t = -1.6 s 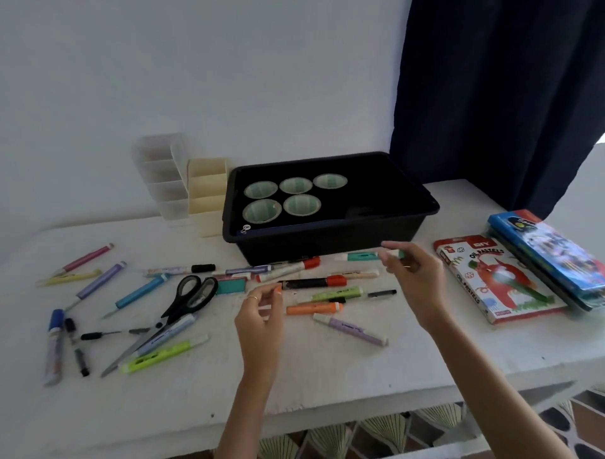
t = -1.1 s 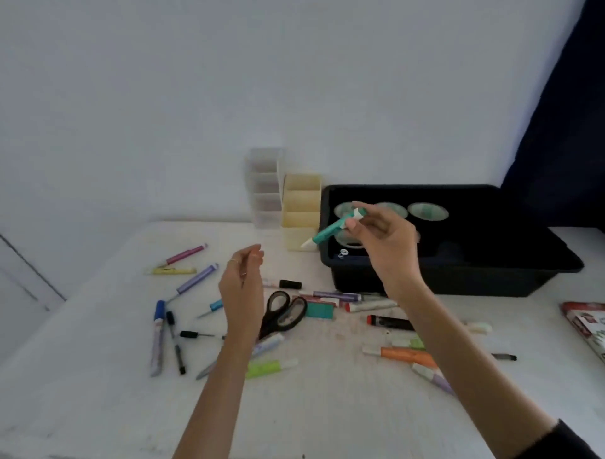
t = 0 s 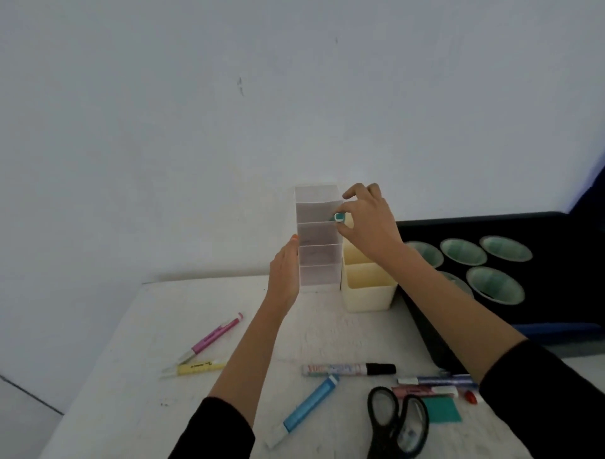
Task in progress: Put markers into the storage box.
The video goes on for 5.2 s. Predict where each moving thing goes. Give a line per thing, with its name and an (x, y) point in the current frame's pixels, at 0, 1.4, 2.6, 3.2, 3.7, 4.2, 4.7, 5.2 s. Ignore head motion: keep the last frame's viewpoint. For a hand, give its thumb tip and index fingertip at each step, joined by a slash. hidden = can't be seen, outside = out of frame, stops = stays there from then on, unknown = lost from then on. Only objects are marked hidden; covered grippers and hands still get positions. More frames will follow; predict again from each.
purple highlighter: hidden (254, 364) (340, 207) (331, 218) stops
pink highlighter: (212, 338) (230, 325) (297, 199) (311, 199) (322, 218) stops
left hand: (294, 237)/(304, 238) (237, 324)/(230, 313) (303, 198)/(297, 190) (315, 201)/(311, 189) (323, 219)/(324, 216) (320, 227)/(324, 213) (284, 266)/(280, 249) (225, 344)/(227, 331)
right hand: (337, 217)/(335, 207) (263, 350)/(266, 341) (338, 211)/(335, 204) (329, 218)/(323, 216) (327, 219)/(320, 215) (333, 225)/(319, 205) (314, 264)/(309, 248) (311, 407)/(302, 386)

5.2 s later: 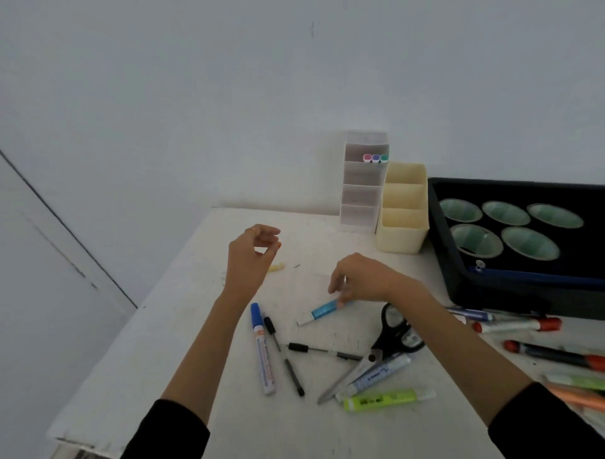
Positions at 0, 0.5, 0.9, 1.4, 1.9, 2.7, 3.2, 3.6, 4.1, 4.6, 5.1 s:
blue highlighter: (323, 310) (327, 293) (332, 259) (357, 223) (384, 140) (359, 159) stops
yellow highlighter: (272, 269) (272, 269) (254, 272) (290, 217) (331, 125) (350, 152) (352, 157) stops
coral red highlighter: (434, 318) (434, 318) (434, 318) (434, 318) (434, 318) (434, 318) (434, 318) (434, 318) (434, 318) (434, 318) (447, 318)
left hand: (275, 241)/(278, 233) (262, 257)/(266, 251) (275, 264)/(274, 253) (298, 223)/(297, 213) (339, 136)/(332, 128) (353, 155)/(356, 144) (340, 177)/(343, 167) (350, 160)/(353, 146) (392, 212)/(400, 209) (440, 291)/(451, 290) (440, 298)/(455, 298)
right hand: (335, 304)/(330, 290) (337, 300)/(327, 289) (341, 263)/(337, 253) (369, 224)/(370, 211) (390, 144)/(396, 128) (350, 162)/(352, 156) (357, 165)/(355, 161) (361, 163)/(355, 150) (418, 221)/(413, 213) (495, 311)/(484, 304) (463, 325)/(460, 312)

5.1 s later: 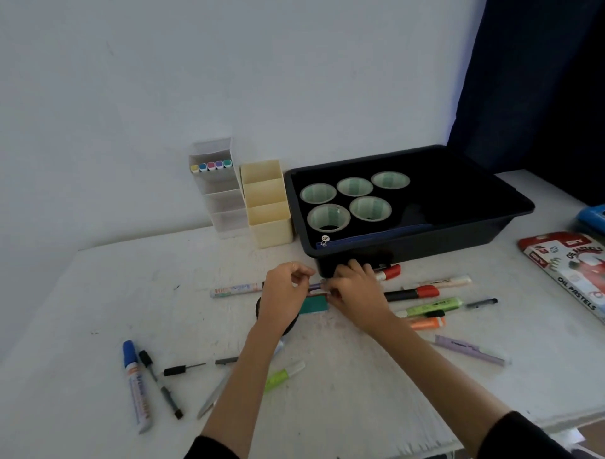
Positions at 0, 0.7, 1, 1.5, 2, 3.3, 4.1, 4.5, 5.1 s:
coral red highlighter: (320, 292) (376, 261) (387, 268) (372, 267) (291, 233) (234, 187) hidden hidden (232, 186)
dark violet highlighter: (317, 286) (335, 283) (344, 285) (332, 262) (259, 221) (204, 181) (223, 187) stops
left hand: (300, 278)/(312, 273) (319, 278)/(327, 268) (335, 282)/(343, 269) (343, 259)/(339, 241) (259, 212)/(256, 195) (204, 183)/(199, 170) (222, 190)/(222, 183) (228, 190)/(229, 182) (278, 194)/(282, 188)
right hand: (327, 294)/(324, 284) (393, 239)/(387, 230) (416, 245)/(408, 233) (384, 247)/(381, 232) (300, 218)/(299, 204) (232, 187)/(229, 184) (238, 194)/(226, 180) (240, 199)/(229, 181) (291, 195)/(285, 188)

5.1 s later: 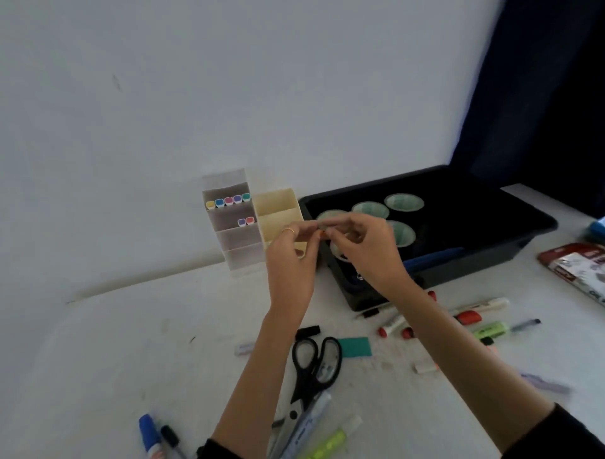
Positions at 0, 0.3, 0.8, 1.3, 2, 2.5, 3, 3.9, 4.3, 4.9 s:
orange highlighter: (427, 366) (427, 366) (427, 366) (443, 351) (523, 312) (541, 303) (480, 304) (281, 244) (244, 220) (239, 227)
light green highlighter: (489, 331) (489, 331) (489, 331) (489, 331) (489, 331) (514, 326) (488, 285) (233, 253) (196, 245) (195, 233)
left hand: (317, 229)/(321, 223) (391, 253)/(395, 245) (482, 312)/(489, 309) (474, 321)/(482, 316) (498, 316)/(498, 306) (510, 318)/(503, 305) (495, 283)/(474, 260) (241, 258)/(235, 247) (202, 247)/(197, 236) (201, 237)/(194, 224)
right hand: (329, 229)/(322, 222) (419, 250)/(412, 242) (509, 309)/(500, 303) (490, 358)/(484, 344) (602, 312)/(574, 302) outside/(600, 294) (544, 285)/(522, 283) (287, 250)/(289, 229) (243, 225)/(240, 213) (233, 224)/(234, 219)

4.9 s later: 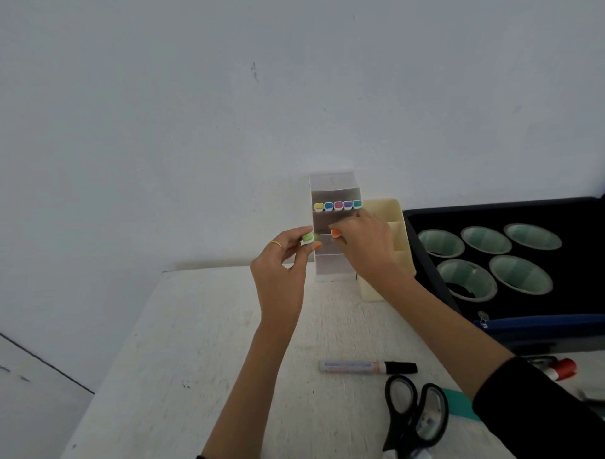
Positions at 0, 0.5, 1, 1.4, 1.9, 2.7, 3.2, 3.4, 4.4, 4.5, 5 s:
light green highlighter: (309, 238) (316, 230) (328, 230) stops
left hand: (312, 242)/(308, 227) (317, 234)/(314, 218) (328, 231)/(326, 222) (328, 225)/(328, 226) (327, 240)/(326, 231) (323, 219)/(329, 230) (332, 221)/(322, 231) (349, 229)/(338, 239) outside outside outside
right hand: (333, 229)/(333, 223) (338, 231)/(342, 229) (362, 240)/(352, 226) (375, 238)/(365, 231) (354, 236)/(354, 219) (352, 236)/(348, 234) (358, 238)/(356, 227) (378, 244)/(377, 226) outside outside outside

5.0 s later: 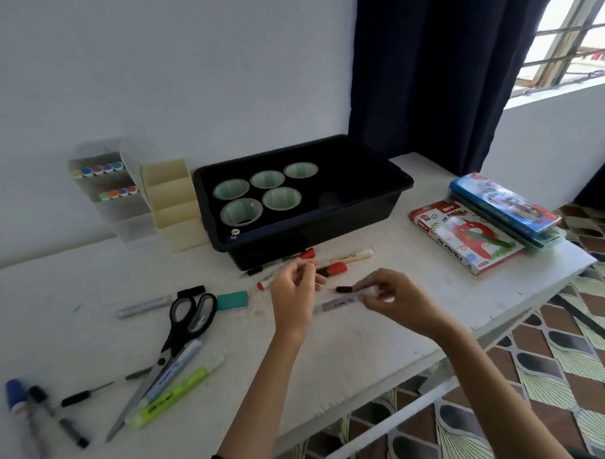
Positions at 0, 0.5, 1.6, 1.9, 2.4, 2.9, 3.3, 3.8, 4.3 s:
pastel lilac highlighter: (346, 300) (195, 230) (87, 198) (96, 200) stops
cream highlighter: (344, 258) (344, 258) (344, 258) (344, 258) (344, 258) (344, 258) (344, 258) (348, 258) (276, 245)
left hand: (309, 262)/(315, 261) (153, 241)/(166, 235) (65, 209)/(103, 207) (72, 213)/(100, 210) (72, 203)/(98, 210) (125, 217)/(132, 206) (232, 231)/(247, 226) (281, 260)/(295, 256) (219, 265)/(232, 256)
right hand: (361, 300)/(355, 294) (206, 223)/(203, 213) (88, 199)/(91, 194) (97, 197)/(104, 193) (104, 199)/(104, 187) (169, 215)/(162, 209) (277, 231)/(271, 225) (365, 260)/(361, 245) (282, 234)/(280, 219)

